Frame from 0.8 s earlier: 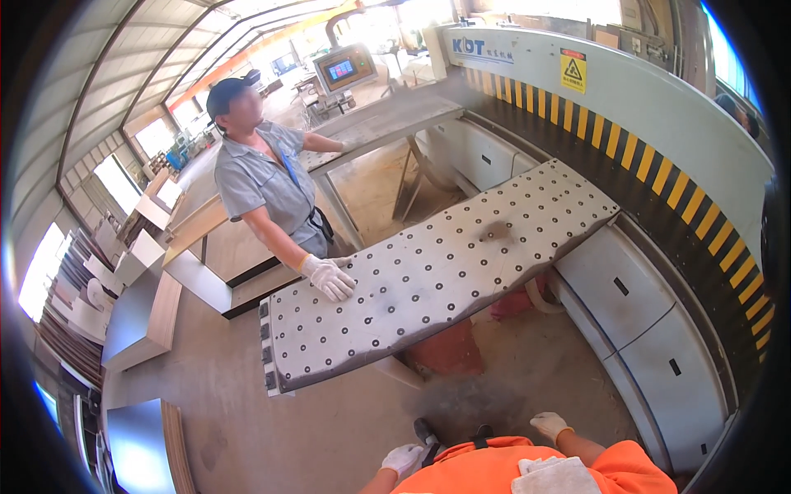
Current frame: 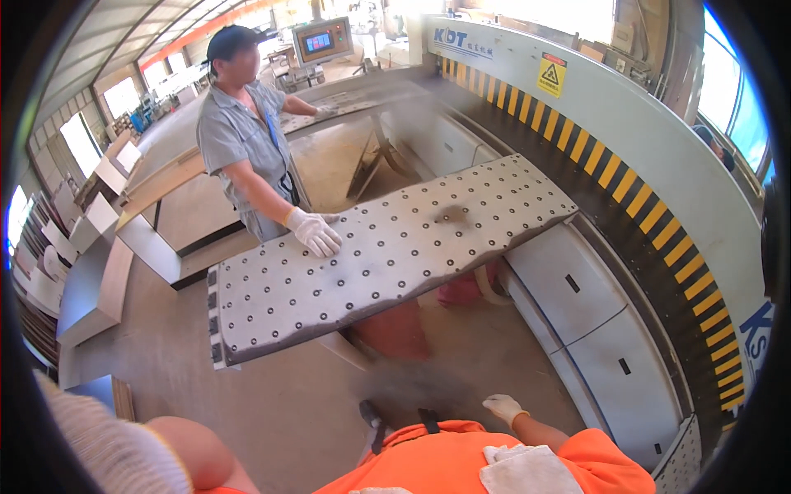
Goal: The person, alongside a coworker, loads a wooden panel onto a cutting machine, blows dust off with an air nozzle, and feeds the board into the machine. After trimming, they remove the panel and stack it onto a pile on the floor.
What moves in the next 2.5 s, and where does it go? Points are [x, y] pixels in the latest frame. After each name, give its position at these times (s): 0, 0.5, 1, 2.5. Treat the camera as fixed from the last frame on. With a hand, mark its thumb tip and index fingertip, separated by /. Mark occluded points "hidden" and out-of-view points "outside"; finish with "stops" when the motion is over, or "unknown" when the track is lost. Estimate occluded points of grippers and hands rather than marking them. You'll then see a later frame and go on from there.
left hand: [175, 440]/[100, 388] [240, 395]/[194, 351] [236, 392]/[194, 353] [364, 469]/[362, 469]
right hand: [485, 403]/[485, 402] [492, 412]/[491, 408] [486, 423]/[487, 415] [500, 407]/[499, 405]

